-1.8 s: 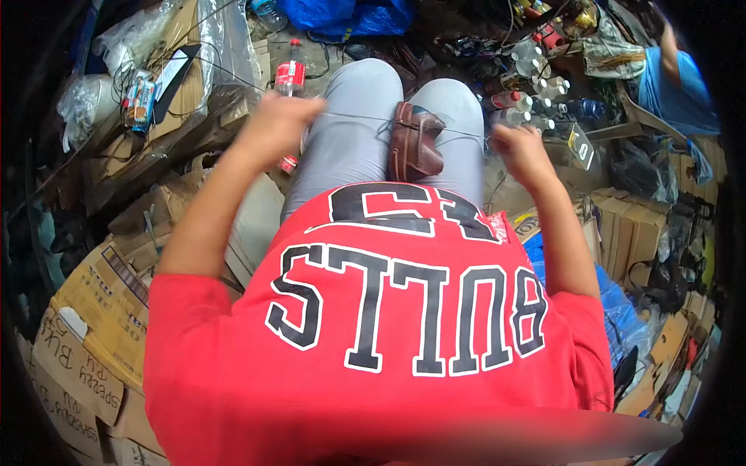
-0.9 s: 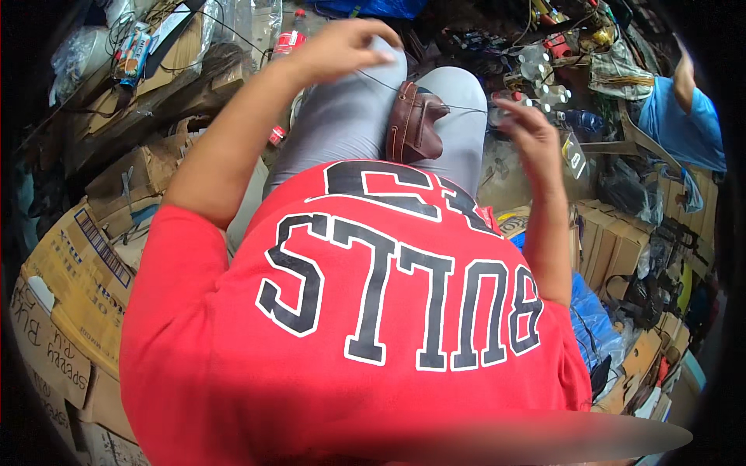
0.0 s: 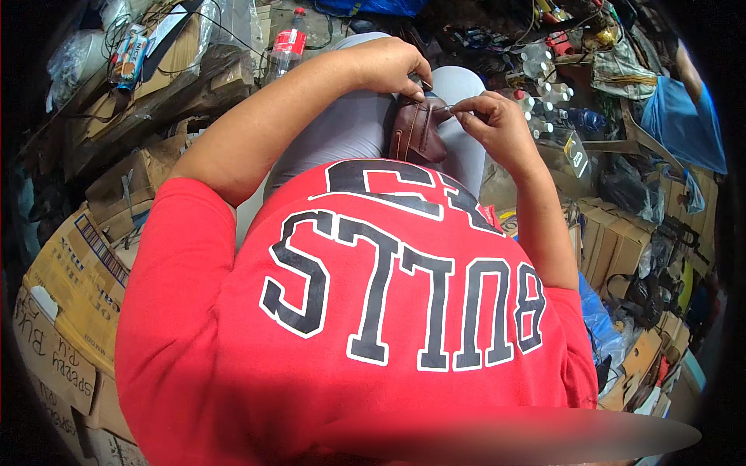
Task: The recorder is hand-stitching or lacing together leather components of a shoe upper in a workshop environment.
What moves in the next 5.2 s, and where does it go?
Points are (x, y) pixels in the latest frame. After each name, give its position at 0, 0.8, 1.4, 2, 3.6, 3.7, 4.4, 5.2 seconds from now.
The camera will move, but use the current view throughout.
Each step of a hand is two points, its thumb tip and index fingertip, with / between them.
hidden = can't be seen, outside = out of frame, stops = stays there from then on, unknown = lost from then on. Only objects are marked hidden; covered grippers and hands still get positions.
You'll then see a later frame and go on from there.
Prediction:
dark stitching thread with needles: (443, 106) (434, 105) (426, 104) (437, 107) (423, 104) (422, 104) (383, 93) (382, 85)
left hand: (418, 100)/(425, 85) (420, 103)/(433, 88) (402, 97)/(411, 94) (413, 104)/(419, 105) (399, 103)/(398, 95) (396, 102)/(396, 94) (289, 75)/(292, 73) (349, 41)/(359, 30)
right hand: (461, 117)/(457, 109) (439, 120)/(440, 113) (462, 122)/(443, 107) (453, 123)/(442, 111) (444, 115)/(449, 114) (446, 116)/(449, 114) (498, 125)/(499, 127) (500, 104)/(493, 85)

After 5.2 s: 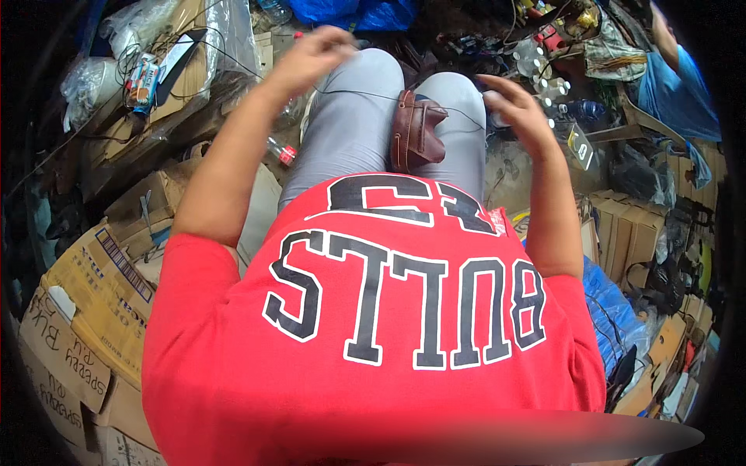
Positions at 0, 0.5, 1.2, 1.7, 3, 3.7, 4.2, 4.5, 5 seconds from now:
brown leather shoe: (416, 132) (426, 153) (428, 148) (427, 147) (423, 150) (410, 108) (443, 113) (413, 153) (406, 122)
dark stitching thread with needles: (379, 97) (445, 127) (452, 127) (451, 129) (439, 127) (444, 99) (384, 82) (352, 80) (342, 101)
left hand: (344, 59)/(351, 48) (424, 132)/(438, 112) (427, 129)/(435, 116) (428, 129)/(436, 115) (419, 128)/(431, 116) (459, 163)/(458, 157) (425, 161)/(426, 156) (413, 147)/(419, 136) (399, 161)/(397, 151)
right hand: (492, 102)/(484, 85) (449, 140)/(451, 125) (465, 136)/(464, 127) (464, 134)/(462, 127) (445, 135)/(445, 127) (520, 106)/(514, 101) (434, 137)/(431, 102) (398, 128)/(400, 98) (404, 127)/(405, 97)

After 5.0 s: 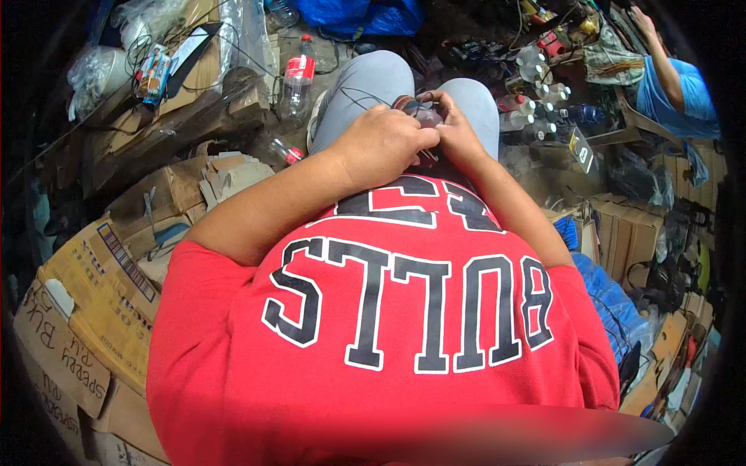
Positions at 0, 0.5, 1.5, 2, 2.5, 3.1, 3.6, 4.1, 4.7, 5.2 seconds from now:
brown leather shoe: (422, 121) (419, 120) (421, 141) (422, 139) (424, 140) (426, 143) (437, 145) (442, 147) stops
dark stitching thread with needles: (360, 99) (359, 99) (436, 117) (441, 117) (441, 118) (442, 122) (454, 126) (457, 124) (458, 118) (454, 123)
left hand: (415, 160)/(414, 149) (416, 159)/(414, 155) (396, 94)/(408, 87) (408, 112)/(420, 99) (411, 114)/(428, 101) (414, 115)/(443, 86) (423, 125)/(442, 106) (433, 123)/(438, 106) (434, 122)/(436, 103) (427, 127)/(438, 115)
right hand: (418, 127)/(418, 99) (412, 125)/(416, 97) (469, 132)/(463, 124) (460, 122)/(455, 115) (455, 122)/(449, 118) (451, 133)/(446, 127) (464, 133)/(460, 131) (465, 131)/(464, 127) (461, 129)/(461, 125) (462, 137)/(457, 131)

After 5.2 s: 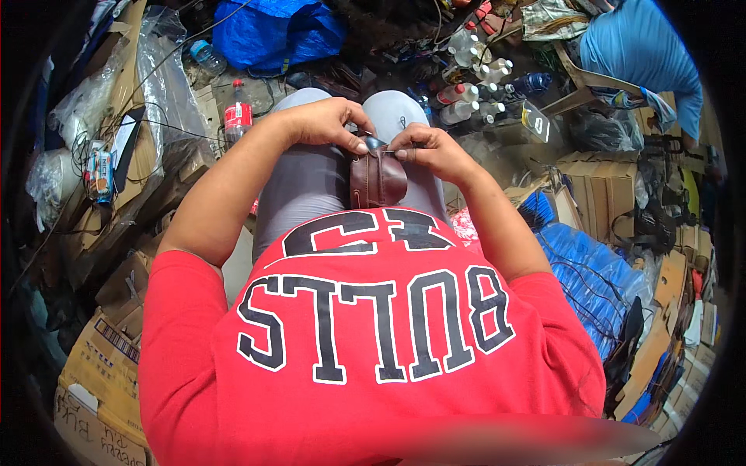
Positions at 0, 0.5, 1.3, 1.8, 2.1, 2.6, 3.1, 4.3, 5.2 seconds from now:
dark stitching thread with needles: (387, 144) (390, 145) (360, 150) (363, 150) (371, 150) (362, 147) (373, 147) (360, 145) (363, 143)
left hand: (359, 158)/(370, 140) (367, 151)/(373, 136) (331, 147)/(343, 138) (341, 153)/(353, 146) (348, 156)/(362, 151) (335, 151)/(351, 141) (348, 151)/(365, 145) (337, 151)/(333, 147) (351, 148)/(349, 138)
right hand: (398, 157)/(391, 151) (396, 155)/(390, 149) (410, 156)/(385, 148) (405, 152)/(383, 148) (398, 155)/(379, 149) (394, 153)/(372, 144) (390, 156)/(378, 146) (381, 154)/(375, 145) (370, 148)/(376, 146)

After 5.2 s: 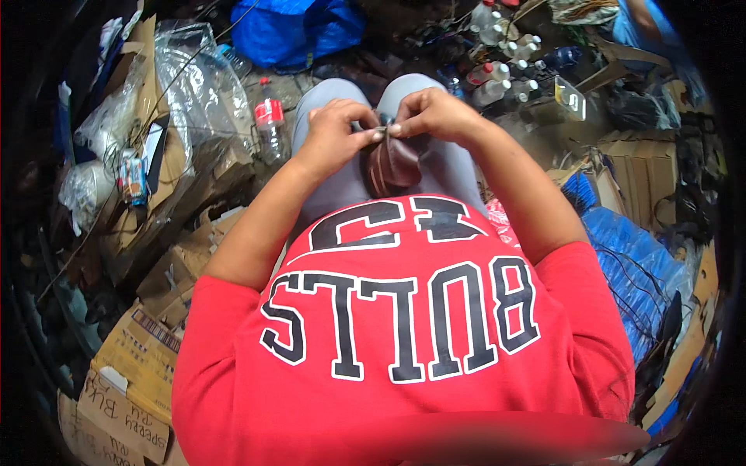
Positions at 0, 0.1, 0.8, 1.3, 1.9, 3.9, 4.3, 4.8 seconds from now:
brown leather shoe: (390, 161) (390, 162) (391, 164) (372, 165) (376, 165) (385, 154) stops
dark stitching thread with needles: (386, 129) (381, 130) (385, 131) (397, 142) (368, 136) (330, 125) (331, 153) (332, 144)
left hand: (374, 135)/(371, 125) (374, 137)/(372, 126) (360, 143)/(366, 138) (333, 158)/(338, 156) (352, 148)/(356, 140) (200, 110)/(201, 104) (241, 96)/(237, 81) (326, 86)/(325, 75)
right hand: (393, 133)/(399, 131) (392, 134)/(400, 132) (417, 138)/(411, 135) (454, 141)/(449, 140) (385, 134)/(377, 111) (472, 126)/(485, 129) (503, 76)/(476, 53) (372, 127)/(369, 98)

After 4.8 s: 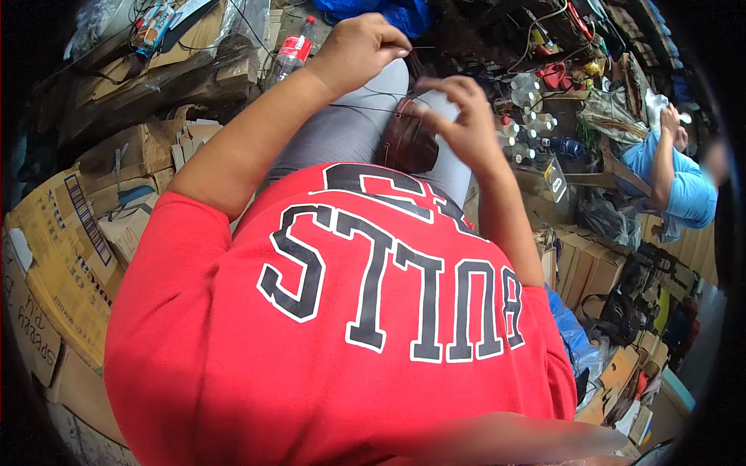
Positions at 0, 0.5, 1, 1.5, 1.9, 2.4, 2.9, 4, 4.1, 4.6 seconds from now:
brown leather shoe: (409, 140) (412, 146) (414, 149) (405, 124) (398, 107) (408, 144) (405, 136) (421, 145) (421, 145) (415, 143)
dark stitching thread with needles: (375, 103) (422, 122) (429, 126) (377, 93) (361, 100) (413, 109) (406, 103) (415, 128) (414, 127) (420, 128)
left hand: (406, 53)/(412, 44) (401, 115)/(415, 110) (412, 120)/(421, 120) (426, 163)/(438, 160) (434, 163)/(432, 162) (382, 120)/(392, 112) (404, 92)/(403, 93) (406, 152)/(432, 113) (406, 154)/(434, 111) (387, 151)/(382, 122)
right hand: (421, 110)/(432, 86) (432, 144)/(434, 140) (431, 144)/(433, 141) (453, 146)/(453, 144) (415, 136)/(419, 130) (428, 152)/(431, 146) (429, 154)/(432, 140) (446, 159)/(446, 154) (443, 155)/(442, 148) (483, 200)/(485, 196)

